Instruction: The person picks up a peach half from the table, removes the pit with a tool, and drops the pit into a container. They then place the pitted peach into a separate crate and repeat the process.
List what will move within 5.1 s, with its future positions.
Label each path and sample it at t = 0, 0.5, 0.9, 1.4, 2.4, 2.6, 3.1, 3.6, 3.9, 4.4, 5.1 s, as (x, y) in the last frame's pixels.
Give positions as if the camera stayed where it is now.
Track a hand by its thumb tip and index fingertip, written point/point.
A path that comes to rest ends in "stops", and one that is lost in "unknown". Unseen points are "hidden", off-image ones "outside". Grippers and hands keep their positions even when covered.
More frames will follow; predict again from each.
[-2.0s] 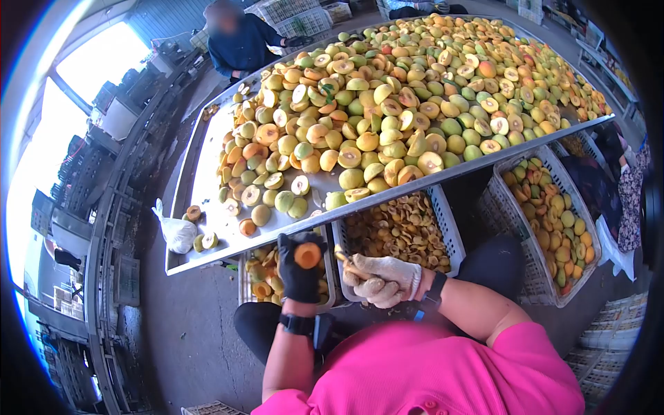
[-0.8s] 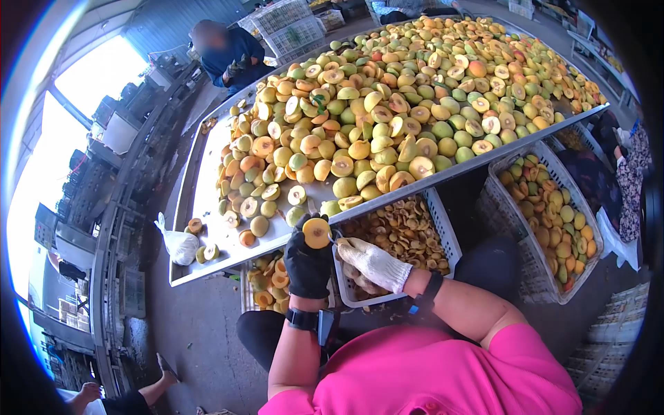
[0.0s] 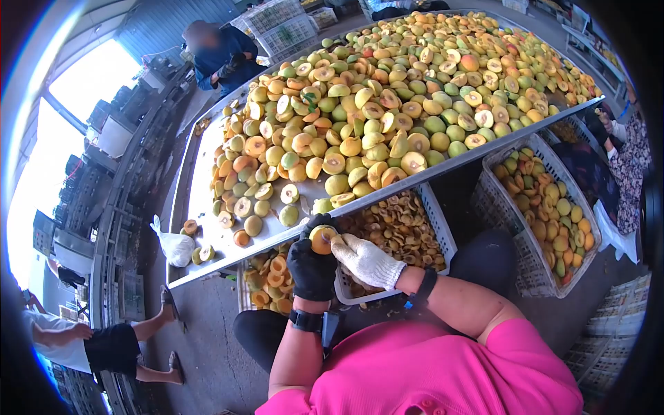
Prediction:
pitting tool: (336, 241) (333, 252) (325, 258) (328, 259) (340, 281) (346, 280) (351, 281) (339, 277) (334, 271) (339, 269) (394, 232)
yellow-green peach half: (324, 240) (323, 245) (319, 249) (317, 250) (337, 270) (345, 270) (353, 263) (334, 263) (282, 274) hidden hidden
left hand: (316, 236)/(324, 221) (301, 232)/(317, 227) (286, 233)/(314, 229) (293, 233)/(311, 218) (320, 246)/(341, 252) (330, 248)/(345, 252) (341, 240)/(359, 246) (314, 244)/(330, 242) (265, 261)/(275, 256) (318, 265)/(322, 257) (318, 241)/(321, 233)
right hand: (333, 246)/(336, 250) (330, 256)/(331, 264) (328, 262)/(333, 280) (326, 259)/(339, 280) (339, 280)/(348, 301) (345, 280)/(352, 302) (350, 274)/(354, 293) (343, 270)/(349, 289) (334, 271)/(339, 285) (339, 277)/(345, 265) (390, 242)/(398, 229)

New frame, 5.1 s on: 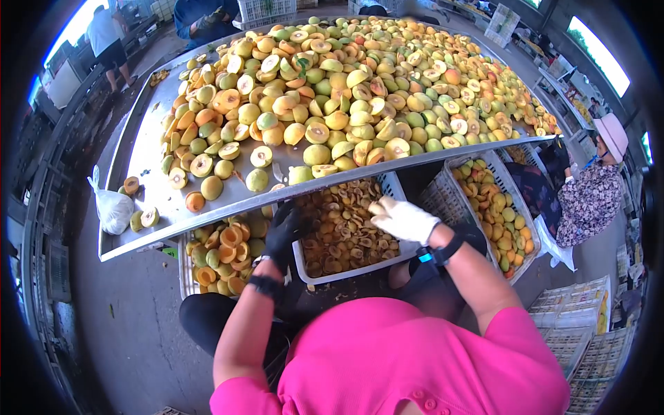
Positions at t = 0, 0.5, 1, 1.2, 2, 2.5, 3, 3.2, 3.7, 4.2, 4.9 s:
pitting tool: (377, 210) (324, 100) (238, 73) (237, 94) (223, 103) (247, 137) (297, 203) (306, 212) (293, 233) (292, 238) (298, 246)
large orange peach half: (226, 101) (226, 101) (226, 101) (226, 101) (224, 114) (257, 143) (273, 219) (278, 223) (278, 227) (282, 231) (293, 232)
peach pit: hidden hidden hidden hidden hidden (257, 143) (273, 219) (278, 222) (280, 227) (284, 231) (292, 239)
left hand: (295, 210)/(297, 203) (175, 201)/(171, 201) (174, 201)/(173, 203) (174, 200)/(173, 202) (173, 200)/(171, 201) (200, 196)/(195, 177) (298, 223)/(279, 206) (296, 228)/(277, 208) (300, 233)/(268, 210) (287, 229)/(267, 212) (294, 223)/(291, 212)
right hand: (374, 219)/(378, 208) (318, 111)/(329, 96) (235, 83)/(244, 71) (237, 105)/(244, 91) (225, 125)/(226, 106) (269, 121)/(268, 145) (280, 215)/(299, 212) (300, 226)/(308, 213) (292, 245)/(300, 238) (292, 248)/(297, 256) (301, 249)/(312, 273)

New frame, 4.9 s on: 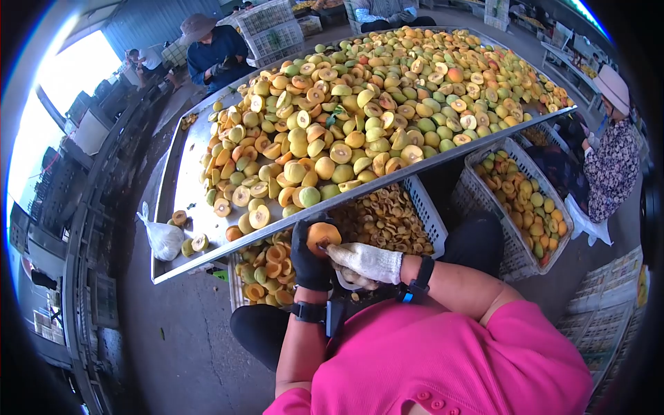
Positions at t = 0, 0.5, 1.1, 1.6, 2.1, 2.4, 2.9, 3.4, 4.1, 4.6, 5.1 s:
pitting tool: (327, 249) (342, 264) (356, 249) (370, 238) (362, 241) (370, 261) (329, 245) (330, 246) (331, 249) (331, 262) (331, 276)
large orange peach half: (323, 239) (332, 244) (268, 256) hidden hidden hidden hidden hidden hidden hidden hidden
yellow peach half: (259, 216) (259, 216) (259, 216) (259, 216) (261, 213) (267, 213) (309, 238) (316, 244) (322, 242) (322, 255) (315, 260)
peach pit: (323, 245) (333, 252) (347, 238) (361, 226) (355, 237) (356, 255) hidden hidden hidden hidden hidden
left hand: (323, 231)/(320, 223) (312, 229)/(336, 224) (271, 255)/(270, 249) (277, 240)/(275, 241) (265, 222)/(253, 205) (270, 216)/(260, 206) (304, 235)/(303, 221) (327, 241)/(321, 223) (329, 241)/(324, 226) (298, 235)/(326, 238) (283, 241)/(303, 246)
right hand: (329, 251)/(341, 272) (344, 252)/(349, 278) (360, 237)/(356, 258) (372, 225)/(368, 248) (361, 244)/(368, 258) (367, 262)/(376, 264) (330, 254)/(332, 258) (329, 251)/(332, 265) (330, 252)/(334, 268) (329, 265)/(343, 284) (331, 264)/(337, 287)

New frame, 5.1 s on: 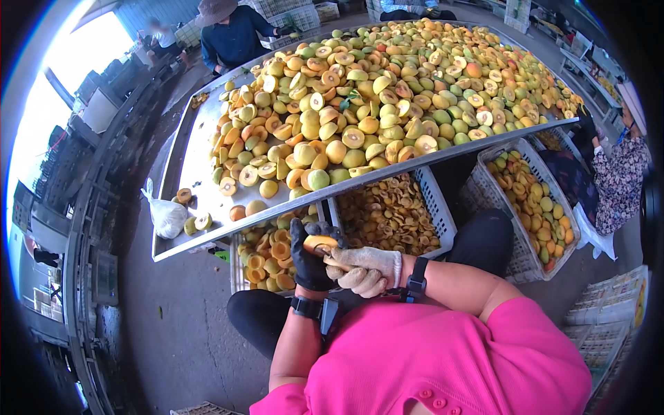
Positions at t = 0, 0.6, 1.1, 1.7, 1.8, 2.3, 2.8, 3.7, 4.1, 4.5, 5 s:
pitting tool: (336, 262) (373, 223) (348, 217) (330, 221) (330, 223) (331, 239) (336, 259) (364, 227) (383, 260) (361, 242) (328, 214)
orange peach half: hidden (284, 187) (286, 184) (318, 217) (319, 219) (324, 231) (321, 242) hidden hidden hidden hidden
yellow peach half: (269, 188) (269, 188) (269, 188) (269, 188) (269, 188) (269, 188) (269, 188) (269, 185) (268, 181) (290, 200) (315, 213)
left hand: (288, 224)/(309, 230) (294, 189)/(283, 172) (281, 180)/(285, 174) (328, 215)/(316, 198) (324, 215)/(316, 199) (301, 213)/(326, 215) (294, 220)/(321, 233) (282, 190)/(261, 178) (276, 182)/(267, 173) (295, 200)/(290, 186) (324, 210)/(314, 195)
right hand: (337, 250)/(342, 274) (378, 214)/(373, 232) (351, 221)/(352, 236) (330, 233)/(333, 230) (330, 233)/(333, 232) (331, 246)/(336, 263) (336, 247)/(344, 270) (364, 225)/(367, 247) (376, 261)/(379, 253) (360, 248)/(365, 245) (330, 224)/(334, 225)

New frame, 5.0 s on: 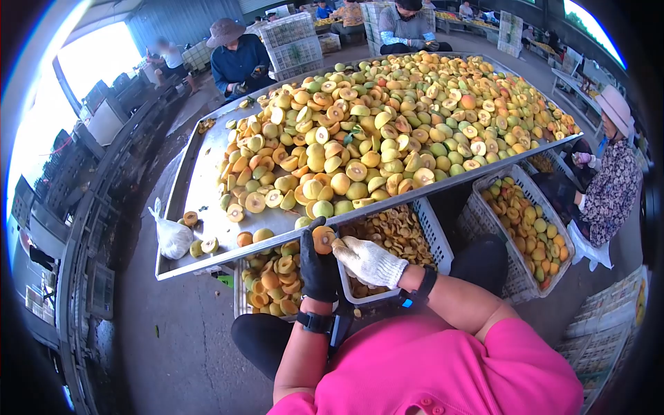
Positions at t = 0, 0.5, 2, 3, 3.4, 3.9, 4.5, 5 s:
pitting tool: (335, 242) (333, 254) (363, 264) (343, 251) (329, 249) (327, 258) (334, 287) (361, 266)
yellow-green peach half: (264, 237) (264, 237) (263, 235) (288, 233) (313, 244) (317, 252) (326, 267) hidden
left hand: (331, 238)/(322, 223) (310, 240)/(321, 228) (263, 241)/(253, 238) (291, 231)/(285, 219) (314, 243)/(307, 227) (310, 247)/(313, 234) (304, 246)/(333, 259) (237, 245)/(232, 238)
right hand: (337, 250)/(339, 251) (335, 271)/(333, 265) (361, 264)/(368, 282) (342, 257)/(349, 266) (326, 257)/(330, 259) (328, 273)/(327, 269) (335, 276)/(340, 299) (366, 255)/(364, 278)

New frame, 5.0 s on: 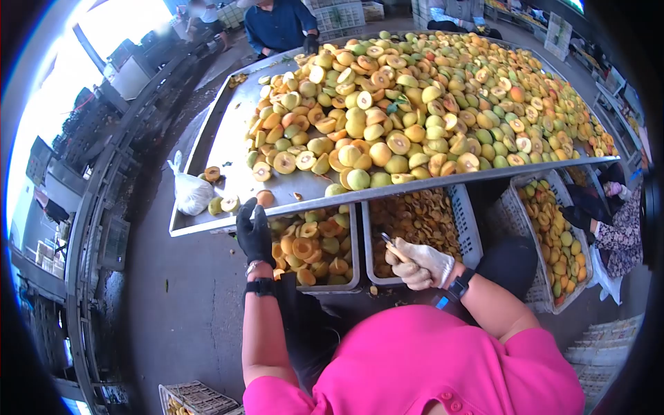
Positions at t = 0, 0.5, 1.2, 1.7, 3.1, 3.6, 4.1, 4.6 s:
pitting tool: (394, 249) (388, 248) (360, 227) (358, 241) (398, 229) (383, 235) (374, 215) (382, 225)
small reddish peach half: (266, 198) (270, 188) (347, 220) (349, 233) hidden hidden hidden hidden
yellow peach half: (284, 162) (284, 162) (284, 162) (284, 162) (284, 162) (296, 179) (358, 206) (373, 219)
left hand: (260, 207)/(255, 200) (277, 194)/(266, 183) (359, 223)/(357, 213) (328, 222)/(354, 218) (286, 168)/(270, 147) (301, 180)/(291, 169) (365, 208)/(352, 192) (382, 219)/(382, 207)
right hand: (401, 238)/(396, 262) (392, 240)/(392, 262) (360, 235)/(364, 239) (357, 254)/(358, 252) (401, 227)/(398, 246) (385, 236)/(387, 254) (375, 227)/(372, 232) (381, 235)/(380, 236)

